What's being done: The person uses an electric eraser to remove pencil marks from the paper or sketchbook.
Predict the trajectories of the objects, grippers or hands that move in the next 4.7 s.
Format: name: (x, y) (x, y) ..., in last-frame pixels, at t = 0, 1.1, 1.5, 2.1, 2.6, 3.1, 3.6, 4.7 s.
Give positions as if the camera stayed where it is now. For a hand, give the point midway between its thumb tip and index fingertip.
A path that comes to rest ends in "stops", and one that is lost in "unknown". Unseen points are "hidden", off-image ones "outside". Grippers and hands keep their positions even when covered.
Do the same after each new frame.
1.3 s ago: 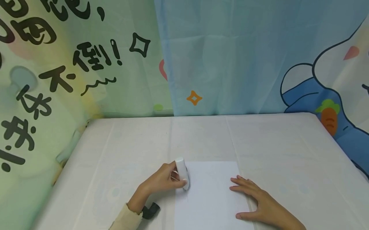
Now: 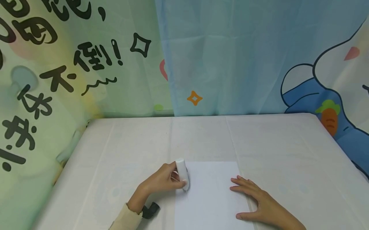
white electric eraser: (183, 174) (185, 178) (185, 178) (185, 179) stops
left hand: (197, 174) (199, 177) (199, 177) (199, 179) stops

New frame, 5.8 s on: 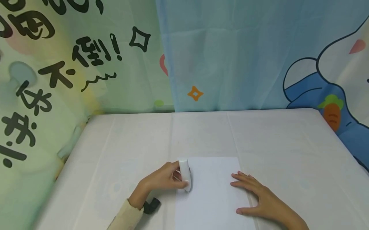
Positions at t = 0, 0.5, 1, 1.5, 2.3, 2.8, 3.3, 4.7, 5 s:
left hand: (199, 175) (200, 176) (201, 178) (200, 175) (199, 175) (200, 177) (201, 180) stops

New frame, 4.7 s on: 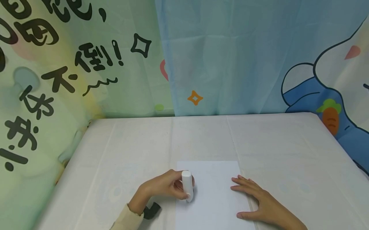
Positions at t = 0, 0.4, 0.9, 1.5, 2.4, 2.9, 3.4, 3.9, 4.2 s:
white electric eraser: (187, 185) (187, 183) (187, 185) (187, 184) (186, 181) (184, 174) (181, 171) (184, 176) (183, 176)
left hand: (202, 187) (201, 185) (201, 186) (201, 186) (200, 182) (199, 176) (197, 172) (198, 178) (199, 177)

